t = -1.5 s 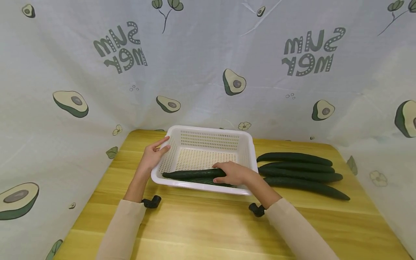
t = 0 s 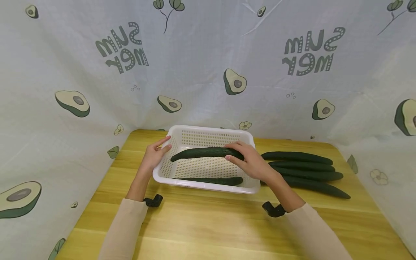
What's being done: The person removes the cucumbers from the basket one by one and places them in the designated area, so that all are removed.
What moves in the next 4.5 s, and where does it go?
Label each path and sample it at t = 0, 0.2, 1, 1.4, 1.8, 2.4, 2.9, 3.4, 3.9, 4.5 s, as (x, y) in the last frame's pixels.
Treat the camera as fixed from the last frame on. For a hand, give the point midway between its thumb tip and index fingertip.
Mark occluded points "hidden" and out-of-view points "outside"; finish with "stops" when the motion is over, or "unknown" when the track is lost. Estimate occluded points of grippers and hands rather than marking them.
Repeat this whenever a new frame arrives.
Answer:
long dark green cucumber: (208, 152) (215, 150) (253, 157) (281, 163) (306, 176) (301, 190) (302, 193) (307, 195) stops
right hand: (233, 153) (241, 152) (278, 161) (305, 166) (331, 180) (324, 195) (319, 190) (279, 162) (240, 165) (219, 173)

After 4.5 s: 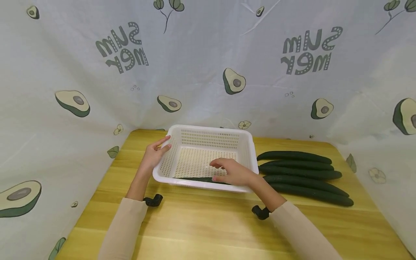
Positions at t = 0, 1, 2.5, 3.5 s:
dark green cucumber: (208, 180) (202, 167) (279, 169) (298, 200)
right hand: (218, 172) (217, 170) (296, 173) (316, 205)

